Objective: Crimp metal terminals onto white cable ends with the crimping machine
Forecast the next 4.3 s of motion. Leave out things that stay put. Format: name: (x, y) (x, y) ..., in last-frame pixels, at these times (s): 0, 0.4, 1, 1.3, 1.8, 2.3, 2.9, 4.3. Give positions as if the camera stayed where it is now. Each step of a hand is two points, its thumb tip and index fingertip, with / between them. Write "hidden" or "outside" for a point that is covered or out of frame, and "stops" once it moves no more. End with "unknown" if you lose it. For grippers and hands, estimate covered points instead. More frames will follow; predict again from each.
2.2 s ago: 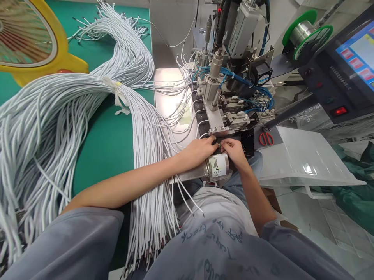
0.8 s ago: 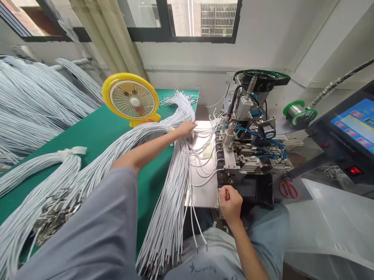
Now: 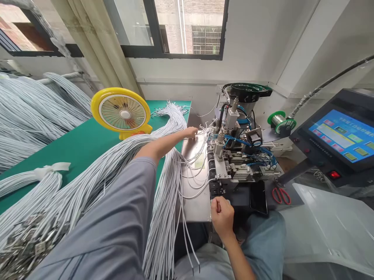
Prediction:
small bunch of white cables: (199, 133) (192, 113) (198, 137) (201, 155) (212, 172) (215, 173) (217, 175) (219, 173)
left hand: (201, 135)/(200, 133) (198, 115)/(197, 114) (195, 136)/(191, 143) (200, 154)/(192, 160) (212, 170)/(198, 172) (213, 170)/(200, 172) (214, 173)/(199, 174) (215, 168)/(202, 172)
right hand: (215, 201)/(214, 210) (215, 201)/(213, 210) (215, 201)/(212, 208) (216, 201)/(213, 207) (239, 184)/(232, 184) (228, 179)/(226, 189) (226, 174)/(224, 182) (228, 174)/(226, 176)

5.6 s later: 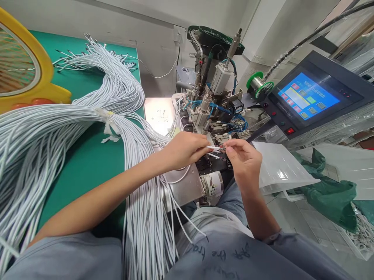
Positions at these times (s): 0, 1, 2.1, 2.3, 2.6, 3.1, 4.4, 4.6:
small bunch of white cables: (213, 150) (214, 143) (210, 141) (209, 140) (199, 125) (123, 76) hidden hidden
left hand: (212, 149)/(207, 154) (211, 140)/(204, 147) (212, 137)/(199, 146) (211, 136)/(199, 146) (201, 133)/(199, 136) (143, 84)/(129, 71) (178, 118)/(173, 115) (177, 115)/(173, 110)
right hand: (227, 148)/(225, 148) (228, 148)/(229, 144) (213, 147)/(216, 137) (213, 145)/(216, 136) (216, 168)/(217, 157) (205, 186)/(199, 184) stops

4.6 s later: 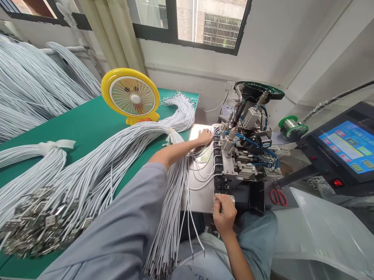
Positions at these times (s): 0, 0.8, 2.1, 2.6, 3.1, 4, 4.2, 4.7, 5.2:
white cable: hidden hidden hidden hidden hidden (207, 228) (204, 221) (243, 209) (240, 203)
left hand: (213, 137)/(211, 133) (203, 130)/(201, 125) (202, 143)/(203, 142) (225, 150)/(217, 157) (215, 146)/(209, 154) (226, 157)/(216, 164) (238, 187)/(232, 192) (245, 211)/(240, 215) (244, 208)/(242, 210)
right hand: (220, 200)/(214, 198) (219, 202)/(213, 198) (196, 213)/(193, 225) (192, 214)/(188, 215) (193, 195)/(192, 182) (210, 223)/(210, 223) (208, 224)/(204, 217) (249, 210)/(246, 208) (244, 202)/(242, 208)

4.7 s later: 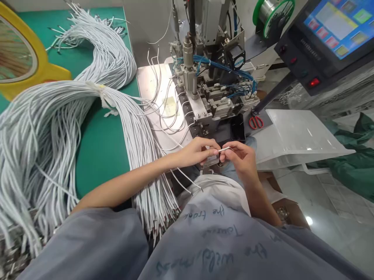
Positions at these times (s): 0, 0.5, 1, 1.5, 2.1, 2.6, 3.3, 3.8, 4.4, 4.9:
white cable: (220, 151) (216, 147) (214, 144) (214, 143) (211, 140) (204, 133) (205, 134) (205, 134) (190, 133) hidden
left hand: (221, 152)/(219, 156) (219, 150)/(219, 152) (213, 145)/(217, 149) (214, 145)/(215, 149) (211, 142)/(211, 146) (196, 136)/(198, 139) (195, 138)/(203, 134) (194, 137)/(203, 133) (186, 135)/(188, 139) (215, 152)/(214, 157)
right hand: (225, 150)/(223, 149) (219, 145)/(219, 150) (218, 141)/(215, 145) (217, 140)/(214, 145) (215, 135)/(213, 143) (209, 129)/(208, 132) (207, 131)/(208, 134) (206, 129)/(207, 132) (215, 134)/(214, 139) (202, 166)/(202, 170)

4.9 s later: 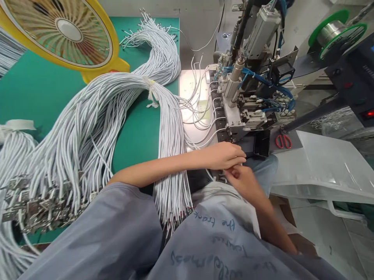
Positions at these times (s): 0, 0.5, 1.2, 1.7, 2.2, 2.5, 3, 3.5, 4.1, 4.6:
white cable: (210, 176) (243, 148) (240, 146) (237, 143) (235, 140) (232, 139) (233, 138) (232, 139) (217, 137) hidden
white cable: (199, 182) (199, 182) (199, 182) (199, 182) (199, 182) (199, 182) (199, 182) (199, 182) (199, 182) (241, 158)
left hand: (244, 160)/(240, 164) (240, 149)/(243, 153) (238, 147)/(232, 150) (231, 142)/(230, 147) (230, 141)/(232, 145) (226, 140)/(225, 145) (225, 140)/(227, 142) (224, 142)/(228, 142) (212, 137)/(215, 138) (247, 167)/(245, 167)
right hand: (225, 171)/(224, 175) (248, 146)/(245, 146) (243, 146)/(239, 147) (242, 143)/(239, 147) (240, 140)/(237, 141) (237, 138)/(235, 140) (235, 138)/(235, 141) (235, 136)/(235, 139) (237, 152)/(234, 158) (239, 163)/(236, 164)

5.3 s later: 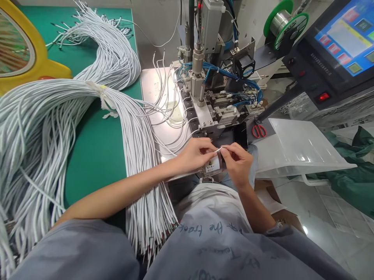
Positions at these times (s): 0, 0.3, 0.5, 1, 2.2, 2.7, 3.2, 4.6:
white cable: (218, 150) (216, 148) (215, 150) (217, 148) (210, 140) (210, 140) (207, 141) hidden
left hand: (216, 153)/(218, 156) (210, 147)/(212, 153) (213, 150)/(209, 155) (212, 148)/(215, 150) (202, 145)/(207, 143) (203, 145)/(206, 143) (195, 147)/(197, 150) (212, 148)/(216, 151)
right hand: (222, 149)/(219, 149) (219, 150)/(216, 151) (219, 150)/(218, 152) (220, 148)/(219, 154) (212, 138)/(213, 141) (212, 137)/(212, 140) (210, 136)/(215, 143) (217, 146)/(221, 137)

